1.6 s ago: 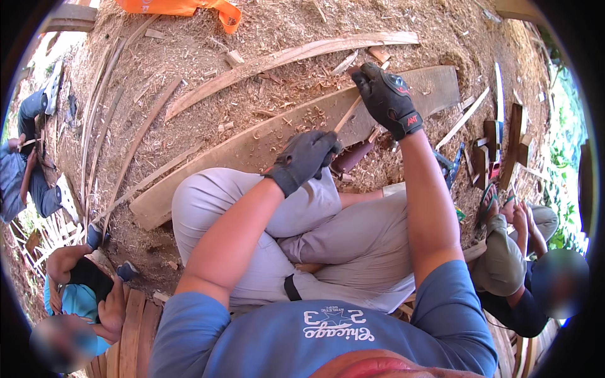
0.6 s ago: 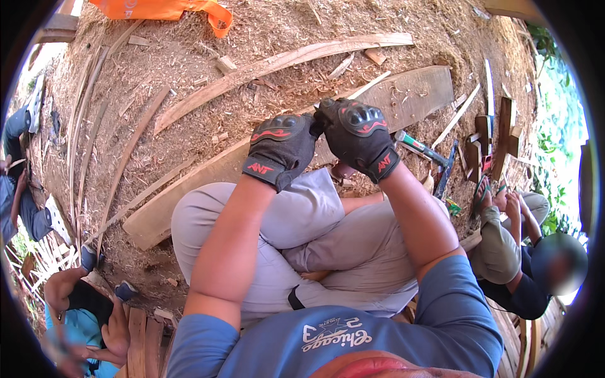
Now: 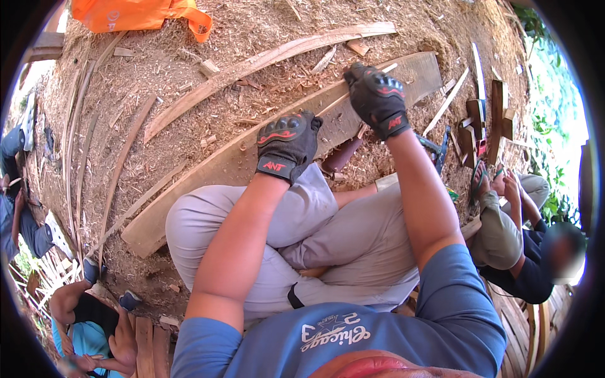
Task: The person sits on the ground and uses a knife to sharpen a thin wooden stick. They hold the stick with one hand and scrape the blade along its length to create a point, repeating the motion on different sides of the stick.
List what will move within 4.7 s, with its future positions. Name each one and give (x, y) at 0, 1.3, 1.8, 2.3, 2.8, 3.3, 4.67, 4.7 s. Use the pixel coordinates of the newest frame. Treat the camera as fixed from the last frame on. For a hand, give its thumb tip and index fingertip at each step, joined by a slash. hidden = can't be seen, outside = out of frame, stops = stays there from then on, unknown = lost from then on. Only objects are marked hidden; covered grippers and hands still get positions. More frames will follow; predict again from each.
thin wooden stick: (340, 99) (343, 97) (348, 96) (352, 94) (352, 95) (348, 97) (335, 105) (335, 104)
small knife: (348, 71) (353, 80) (358, 75) (378, 69) (381, 66) (359, 76) (345, 79) (346, 77)
right hand: (350, 78)/(350, 79) (354, 89)/(358, 90) (368, 84)/(370, 85) (376, 76)/(376, 79) (381, 70)/(380, 71) (367, 83)/(368, 85) (347, 83)/(352, 88) (348, 82)/(353, 87)

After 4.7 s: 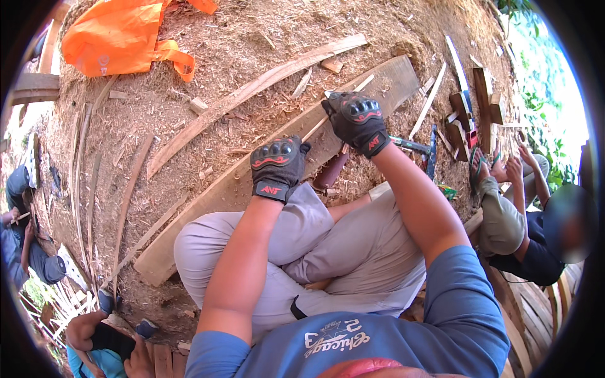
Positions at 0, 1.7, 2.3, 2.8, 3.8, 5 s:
thin wooden stick: (321, 122) (348, 97) (337, 106) (326, 121) (324, 118) (313, 126)
left hand: (307, 147)/(294, 149) (317, 128)/(314, 127) (314, 131)/(310, 130) (310, 138)/(305, 138) (311, 140)/(298, 141) (307, 140)/(295, 141)
right hand: (331, 99)/(337, 103) (373, 70)/(373, 60) (348, 83)/(350, 78) (338, 89)/(345, 91) (341, 96)/(342, 99) (331, 102)/(334, 105)

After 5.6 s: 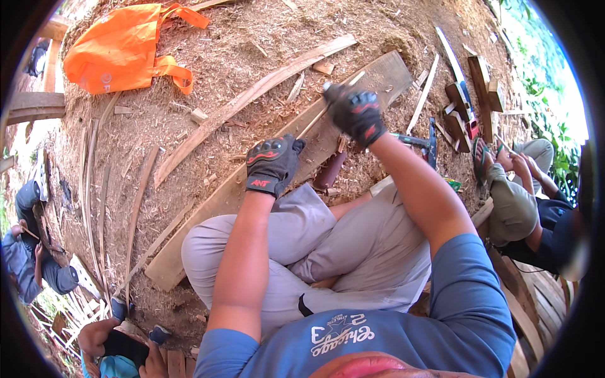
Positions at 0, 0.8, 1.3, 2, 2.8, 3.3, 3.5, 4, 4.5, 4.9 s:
thin wooden stick: (320, 114) (344, 90) (328, 108) (323, 111) (315, 120) (327, 110) (328, 102) (338, 92) (343, 92) (344, 92)
small knife: (328, 87) (308, 105) (354, 66) (344, 77) (322, 93) (352, 74) (296, 119) (297, 105) (306, 104) (308, 108)
right hand: (330, 96)/(334, 101) (320, 102)/(323, 102) (350, 74)/(352, 75) (340, 86)/(344, 89) (332, 97)/(335, 102) (346, 87)/(348, 90) (316, 119)/(317, 120) (309, 111)/(313, 111) (312, 118)/(315, 118) (325, 106)/(326, 105)

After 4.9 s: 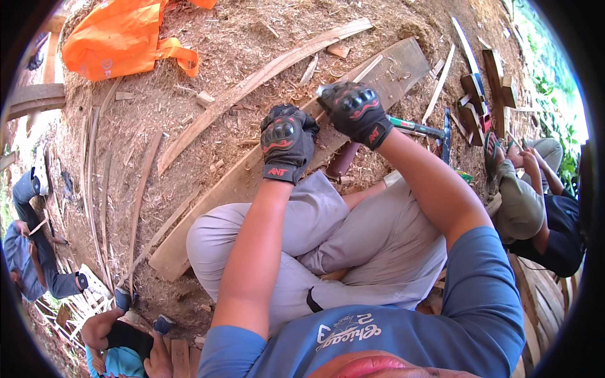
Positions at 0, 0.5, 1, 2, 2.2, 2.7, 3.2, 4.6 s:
thin wooden stick: (360, 77) (351, 90) (328, 108) (353, 81) (340, 97) (341, 99) (342, 97) (330, 110)
small knife: (321, 92) (375, 48) (334, 86) (326, 94) (356, 57) (360, 60) (360, 58) (334, 82)
right hand: (339, 90)/(340, 89) (371, 61)/(373, 64) (353, 83)/(353, 83) (341, 91)/(344, 90) (355, 68)/(359, 69) (360, 73)/(365, 74) (357, 73)/(357, 74) (344, 87)/(345, 89)

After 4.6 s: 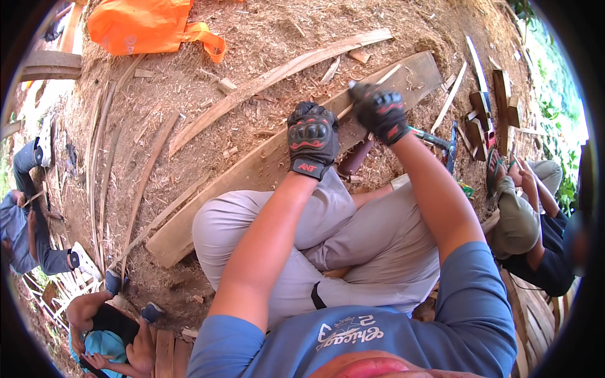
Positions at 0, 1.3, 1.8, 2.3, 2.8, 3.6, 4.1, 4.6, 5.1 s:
thin wooden stick: (347, 111) (344, 111) (376, 86) (352, 106) (361, 100) (351, 109) (358, 104) (366, 96) (370, 95)
small knife: (353, 85) (350, 87) (342, 97) (362, 76) (380, 68) (358, 86) (372, 72) (393, 57) (400, 57)
right hand: (361, 91)/(362, 93) (359, 93)/(362, 96) (356, 97)/(358, 95) (359, 93)/(362, 95) (368, 88)/(368, 91) (367, 95)/(367, 97) (366, 87)/(367, 88) (386, 63)/(393, 69) (389, 67)/(392, 74)

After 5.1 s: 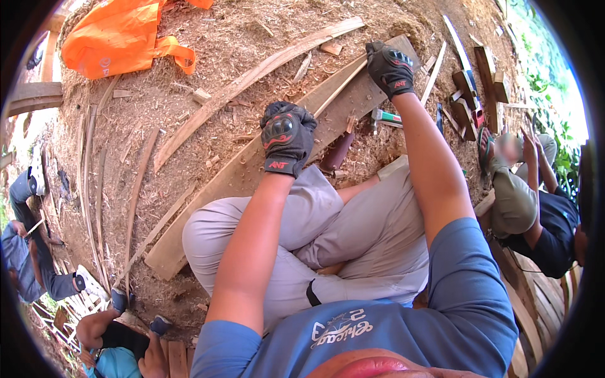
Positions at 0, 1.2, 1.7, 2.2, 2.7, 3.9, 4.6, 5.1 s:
thin wooden stick: (342, 87) (329, 96) (335, 92) (348, 80) (339, 94) (339, 96) (344, 92) (356, 73)
small knife: (371, 43) (340, 61) (356, 51) (321, 89) (357, 52) (354, 60) (366, 50) (322, 83)
right hand: (360, 55)/(365, 62) (341, 67)/(348, 76) (355, 58)/(359, 61) (332, 100)/(331, 97) (353, 64)/(355, 68) (357, 71)/(358, 73) (364, 58)/(368, 62) (333, 90)/(337, 91)

